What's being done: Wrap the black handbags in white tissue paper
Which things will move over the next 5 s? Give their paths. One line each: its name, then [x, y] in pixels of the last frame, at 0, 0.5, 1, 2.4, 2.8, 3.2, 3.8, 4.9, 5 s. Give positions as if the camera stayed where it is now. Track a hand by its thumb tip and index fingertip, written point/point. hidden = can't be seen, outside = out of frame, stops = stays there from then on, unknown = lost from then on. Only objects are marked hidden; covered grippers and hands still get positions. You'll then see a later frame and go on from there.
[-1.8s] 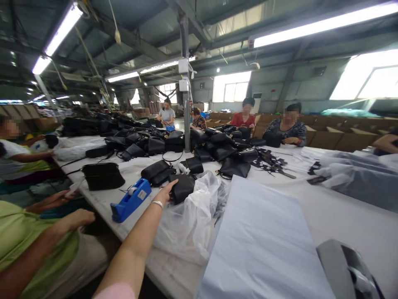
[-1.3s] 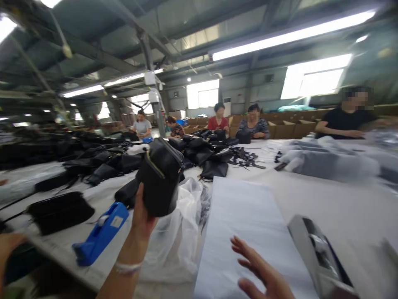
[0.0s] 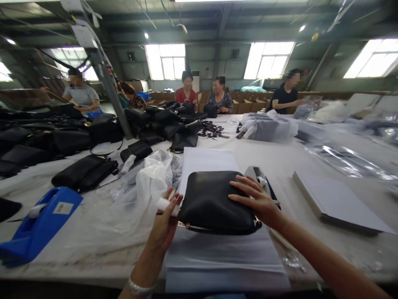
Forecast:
black handbag: [216, 202] [205, 194] [212, 188] stops
white tissue paper sheet: [218, 237] [218, 237] [218, 237] [218, 237] [218, 237] [207, 157] [215, 152] [215, 183] [215, 186]
left hand: [177, 198]/[171, 188] [174, 197]/[168, 189] [176, 198]/[172, 195] [208, 205]/[217, 187] [211, 207]/[217, 188] [209, 206]/[216, 188] [199, 145]/[189, 137] [215, 206]/[217, 191] [214, 207]/[216, 193]
right hand: [244, 200]/[230, 197] [232, 201]/[232, 187] [228, 195]/[231, 180] [224, 161]/[225, 156] [218, 159]/[218, 159] [220, 155]/[218, 156] [225, 172]/[221, 164] [228, 211]/[221, 207] [230, 234]/[224, 221]

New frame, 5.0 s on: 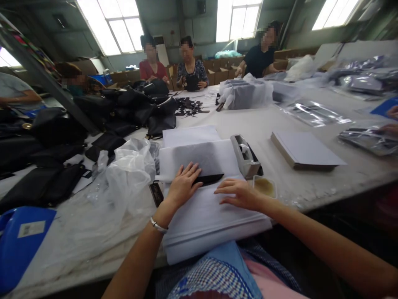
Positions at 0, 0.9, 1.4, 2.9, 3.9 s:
white tissue paper sheet: [198, 162] [199, 175] [199, 173] [199, 162] [198, 164]
left hand: [201, 182]/[202, 169] [199, 172]/[199, 162] [199, 170]/[199, 162] stops
right hand: [219, 202]/[213, 193] [221, 204]/[220, 206] [215, 178]/[215, 181] [243, 147]/[243, 143] [259, 171]/[257, 173]

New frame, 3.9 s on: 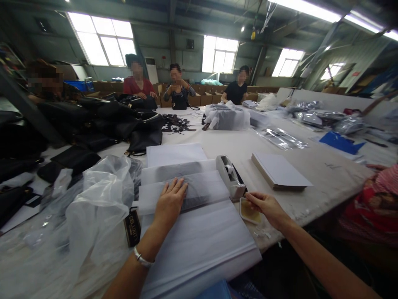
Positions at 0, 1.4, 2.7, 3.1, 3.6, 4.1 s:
piece of clear tape: [244, 190] [197, 173] [197, 173] [197, 173] hidden hidden
piece of clear tape: hidden hidden [251, 189] [210, 182] [168, 180] [177, 176]
left hand: [184, 193]/[189, 184] [184, 192]/[188, 183] [184, 192]/[189, 182] [167, 183]/[173, 171] [162, 183]/[162, 168] [160, 185]/[164, 174]
right hand: [246, 194]/[244, 197] [233, 172]/[235, 173] [257, 190]/[252, 191] [212, 185]/[210, 185] [170, 182]/[172, 174] [190, 212]/[179, 188]

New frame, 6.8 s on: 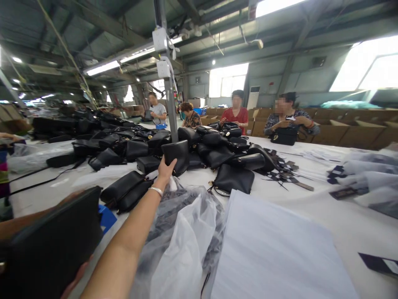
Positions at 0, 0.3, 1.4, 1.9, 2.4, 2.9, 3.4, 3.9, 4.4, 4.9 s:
black handbag: [176, 157] [215, 131] outside outside outside stops
white tissue paper sheet: [277, 253] [277, 253] [277, 253] [277, 253] [277, 253] [277, 253] [277, 253] [275, 253] outside outside
left hand: [177, 159]/[170, 153] [198, 139]/[202, 138] outside outside outside outside outside outside [281, 285]/[312, 264] [303, 277]/[314, 285]

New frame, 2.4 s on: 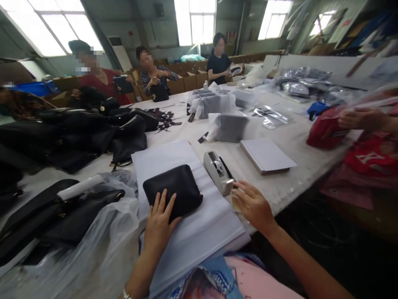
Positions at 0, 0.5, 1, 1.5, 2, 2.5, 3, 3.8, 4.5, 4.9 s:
white tissue paper sheet: [187, 216] [187, 216] [187, 216] [159, 165] [149, 158] [161, 163] [164, 189] [170, 192] [173, 193] [174, 193]
left hand: [177, 214]/[175, 194] [174, 215]/[174, 195] [172, 219]/[175, 195] [170, 209]/[176, 194] [148, 175]/[150, 155] [158, 164]/[162, 163] [159, 197]/[165, 191] [147, 223]/[157, 212] [146, 231]/[155, 222] [178, 213]/[179, 199]
right hand: [233, 198]/[229, 191] [234, 202]/[233, 193] [177, 153]/[176, 151] [174, 151]/[174, 152] [178, 159]/[172, 159] [187, 174]/[179, 165] [193, 176]/[180, 175] [209, 186]/[200, 186] [188, 213]/[177, 199] [193, 219]/[183, 207]

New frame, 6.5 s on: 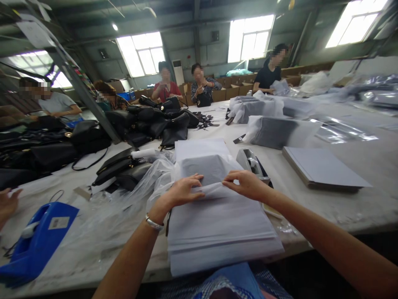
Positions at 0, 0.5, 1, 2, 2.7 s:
left hand: [204, 193]/[202, 192] [199, 183]/[201, 184] [197, 176]/[199, 172] [209, 190]/[211, 178] [208, 190]/[210, 178]
right hand: [223, 184]/[224, 186] [217, 178]/[216, 177] [215, 174]/[217, 174] [263, 172]/[261, 175] [270, 188]/[268, 190]

